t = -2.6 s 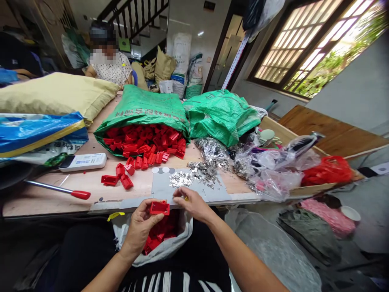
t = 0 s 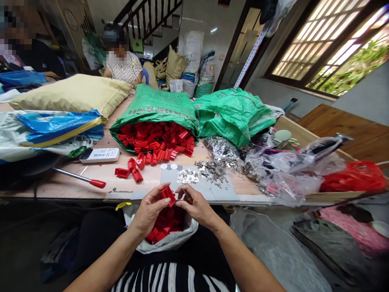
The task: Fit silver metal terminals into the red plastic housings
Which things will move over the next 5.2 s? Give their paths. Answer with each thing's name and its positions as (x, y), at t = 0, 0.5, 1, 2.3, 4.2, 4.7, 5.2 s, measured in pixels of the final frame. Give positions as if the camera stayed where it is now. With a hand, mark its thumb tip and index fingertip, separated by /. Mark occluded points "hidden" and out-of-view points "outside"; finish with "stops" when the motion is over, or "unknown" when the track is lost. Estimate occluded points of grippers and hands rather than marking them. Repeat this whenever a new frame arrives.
red plastic housing: (137, 175) (137, 175) (137, 175) (137, 175) (137, 174) (145, 181) (170, 205)
left hand: (171, 199)/(170, 183) (170, 196)/(173, 184) (170, 197)/(174, 185) (160, 193)/(164, 192) (144, 182)/(143, 171) (147, 185)/(145, 186) (168, 202)/(168, 202)
right hand: (178, 202)/(176, 195) (181, 197)/(177, 192) (179, 198)/(174, 196) (171, 204)/(164, 195) unknown

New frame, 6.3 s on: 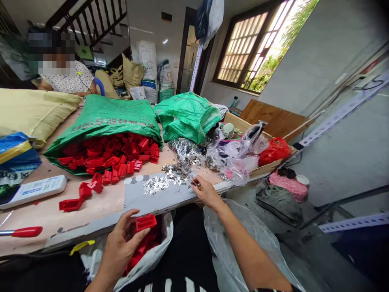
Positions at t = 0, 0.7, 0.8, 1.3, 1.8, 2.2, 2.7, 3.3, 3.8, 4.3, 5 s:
red plastic housing: (145, 222) (139, 222) (138, 223) (140, 224) (141, 223) (141, 224) (138, 223) (137, 226) (138, 225) (141, 229) (142, 224)
small yellow-handled screwdriver: (197, 185) (160, 213) (159, 213) (160, 214) (164, 208) (163, 214) (163, 212) (161, 213) (164, 209) (162, 215) (162, 216)
left hand: (147, 226)/(142, 213) (143, 224)/(146, 215) (143, 225)/(146, 216) (144, 225)/(148, 216) (143, 226)/(146, 217) (146, 227)/(148, 217) (145, 224)/(145, 214) (145, 227)/(146, 216) (146, 227)/(146, 217) (149, 229)/(149, 221) (146, 230)/(143, 221)
right hand: (193, 185)/(192, 184) (153, 215)/(151, 216) (153, 214)/(151, 217) (156, 216)/(152, 220) (158, 211)/(156, 212) (156, 221)/(153, 224) (157, 216)/(156, 218) (154, 219)/(153, 223) (152, 216)/(157, 215) (149, 223)/(157, 216) (154, 224)/(156, 219)

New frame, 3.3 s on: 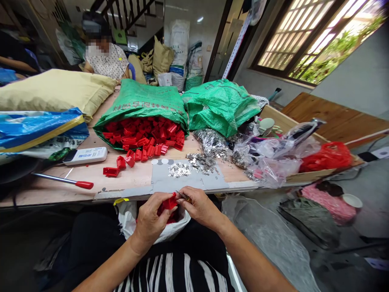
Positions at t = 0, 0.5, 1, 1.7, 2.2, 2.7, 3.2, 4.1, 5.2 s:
red plastic housing: (170, 202) (170, 201) (171, 206) (171, 204) (164, 196) (164, 195) (161, 191) (159, 192) (162, 188)
small yellow-handled screwdriver: (185, 197) (189, 194) (187, 199) (187, 200) hidden hidden hidden hidden (175, 188)
left hand: (171, 205)/(174, 196) (172, 205)/(173, 197) (174, 208)/(175, 201) (172, 208)/(169, 200) (165, 200)/(161, 191) (165, 199)/(161, 191) (161, 194)/(159, 187) (159, 192)/(157, 181) (165, 189)/(164, 178)
right hand: (179, 201)/(178, 204) (178, 198)/(182, 198) (176, 202)/(181, 199) (180, 205)/(180, 201) (192, 174)/(191, 175) (192, 174)/(191, 175) (194, 174)/(192, 175) (184, 159)/(182, 159) (169, 194)/(171, 193)

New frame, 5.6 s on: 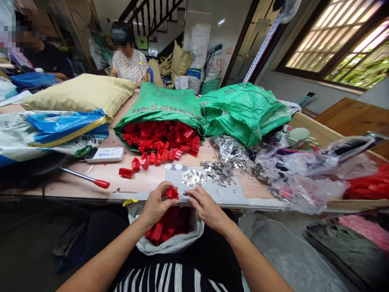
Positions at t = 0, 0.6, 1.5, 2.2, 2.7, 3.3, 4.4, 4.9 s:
red plastic housing: (172, 193) (173, 194) (171, 197) (173, 206) (171, 205) hidden hidden hidden
red plastic housing: (126, 173) (126, 173) (126, 173) (126, 173) (126, 173) (126, 173) (149, 174) (152, 178)
small yellow-handled screwdriver: (189, 195) (185, 199) (191, 199) hidden hidden (183, 203) (198, 206) hidden
left hand: (178, 200)/(176, 189) (177, 200)/(181, 187) (177, 205)/(177, 193) (170, 199)/(175, 199) (167, 198)/(172, 198) (175, 209)/(172, 206) (154, 175)/(153, 171) (156, 180)/(155, 172)
right hand: (190, 198)/(183, 195) (186, 200)/(180, 199) (190, 202)/(185, 200) (181, 212)/(174, 202) (181, 211)/(173, 199) (186, 204)/(179, 197) (197, 208)/(191, 205) (244, 191)/(241, 188)

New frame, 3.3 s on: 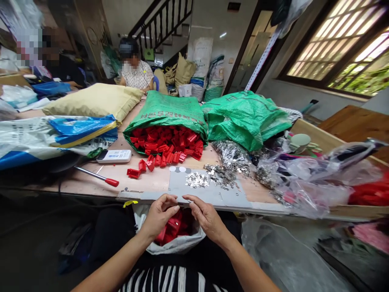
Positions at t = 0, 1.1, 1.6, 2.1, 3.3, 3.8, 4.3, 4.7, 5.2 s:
red plastic housing: (133, 174) (155, 175) (158, 180) hidden (184, 206) (186, 208) stops
small yellow-handled screwdriver: (187, 203) (201, 207) hidden hidden (217, 203) (209, 211) (204, 213) stops
silver metal terminal: hidden hidden hidden hidden (205, 203) (197, 208) (194, 209) hidden hidden
left hand: (180, 208)/(176, 205) (159, 177)/(158, 173) (161, 181)/(160, 173) unknown
right hand: (190, 203)/(183, 197) (201, 209)/(194, 206) (247, 194)/(243, 191) (242, 190)/(240, 190) (210, 204)/(208, 205) (202, 210)/(200, 211) (196, 212)/(192, 212) (196, 208)/(195, 210) (196, 207)/(197, 212)

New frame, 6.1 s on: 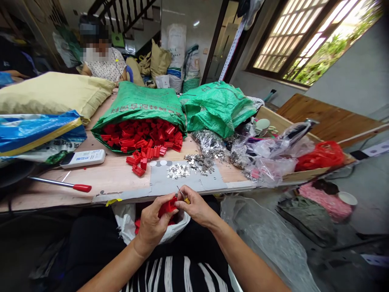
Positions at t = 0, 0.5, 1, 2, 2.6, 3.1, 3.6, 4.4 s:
red plastic housing: (170, 206) (170, 206) (170, 206) (158, 196) (155, 194) (155, 191) (159, 194) (160, 194)
small yellow-handled screwdriver: (185, 197) (185, 200) (184, 199) hidden hidden (176, 182) (175, 189) (177, 191)
silver metal terminal: hidden hidden hidden hidden hidden hidden (165, 190) (168, 198)
left hand: (174, 210)/(174, 196) (174, 211)/(174, 197) (173, 212)/(171, 200) (162, 200)/(158, 190) (159, 198)/(157, 189) (157, 194)/(154, 180) (163, 198)/(159, 187) (164, 200)/(162, 186)
right hand: (174, 203)/(181, 200) (175, 203)/(179, 198) (177, 206)/(178, 201) (181, 180)/(179, 181) (175, 177)/(175, 178) (167, 185)/(170, 183) (165, 191)/(167, 190) (167, 194)/(171, 193)

